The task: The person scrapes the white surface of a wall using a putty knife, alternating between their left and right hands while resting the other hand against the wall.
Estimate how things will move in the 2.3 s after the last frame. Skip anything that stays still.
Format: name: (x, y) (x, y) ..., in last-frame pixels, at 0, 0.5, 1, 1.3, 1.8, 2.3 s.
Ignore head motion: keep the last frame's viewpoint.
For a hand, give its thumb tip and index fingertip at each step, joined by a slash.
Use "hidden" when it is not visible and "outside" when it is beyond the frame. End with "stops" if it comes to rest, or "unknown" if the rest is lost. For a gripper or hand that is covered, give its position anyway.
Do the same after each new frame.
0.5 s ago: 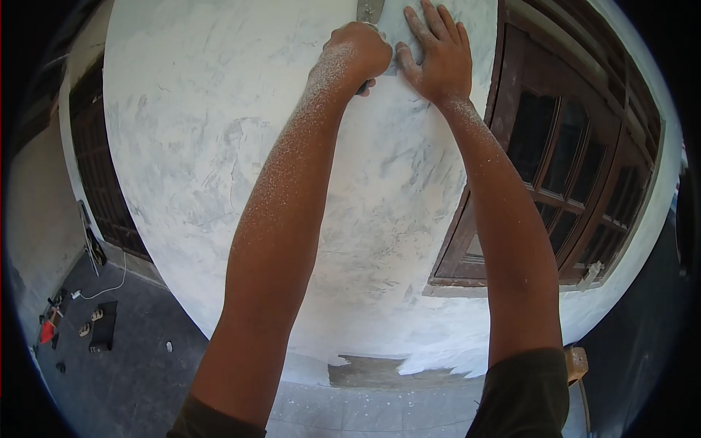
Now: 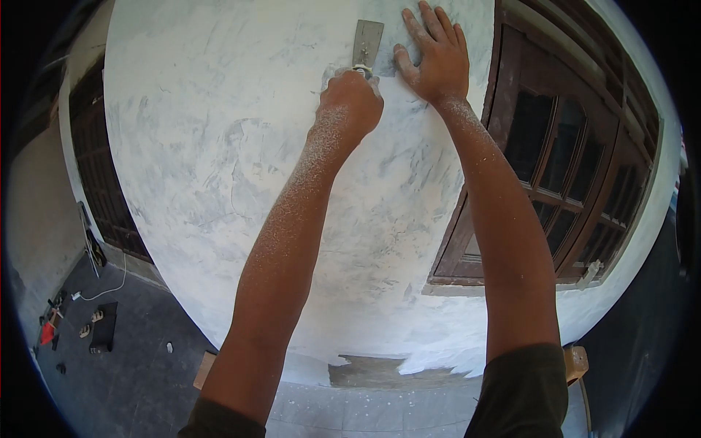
metal putty knife: (363, 66) (373, 32) (371, 22) (375, 13) (369, 52) (363, 95)
left hand: (374, 76)/(355, 92) (386, 45)/(369, 66) (389, 36)/(371, 59) (395, 27)/(376, 50) (378, 68)/(360, 83) (373, 107)/(353, 121)

